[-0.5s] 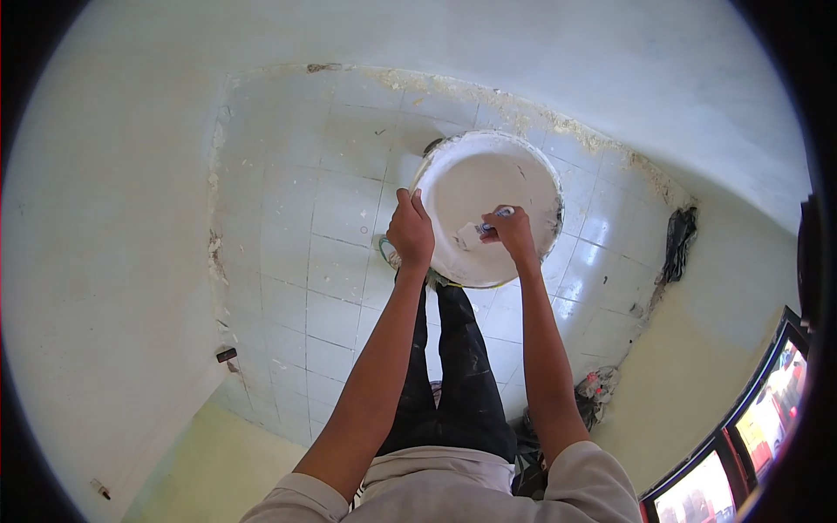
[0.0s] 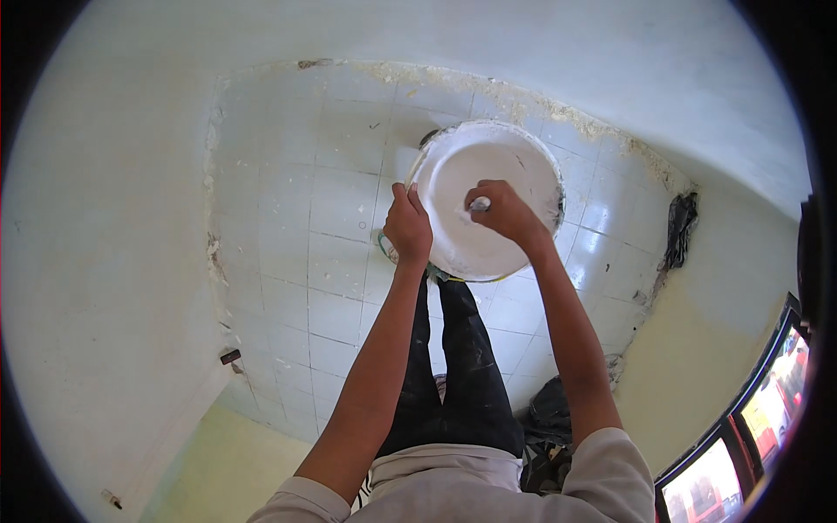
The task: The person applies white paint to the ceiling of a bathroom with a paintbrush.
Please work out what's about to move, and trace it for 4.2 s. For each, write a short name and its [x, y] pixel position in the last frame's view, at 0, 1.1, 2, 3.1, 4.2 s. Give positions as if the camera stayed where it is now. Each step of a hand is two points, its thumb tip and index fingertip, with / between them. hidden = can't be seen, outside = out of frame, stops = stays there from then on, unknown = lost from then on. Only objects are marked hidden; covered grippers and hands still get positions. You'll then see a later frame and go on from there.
paintbrush with blue and white handle: [477, 205] [471, 218] [558, 263] [111, 76] hidden
left hand: [413, 187]/[407, 197] [413, 187]/[407, 195] [371, 231]/[369, 224] [51, 181]/[57, 185] unknown
right hand: [476, 218]/[474, 210] [472, 222]/[473, 221] [595, 296]/[592, 284] [119, 121]/[140, 103] unknown

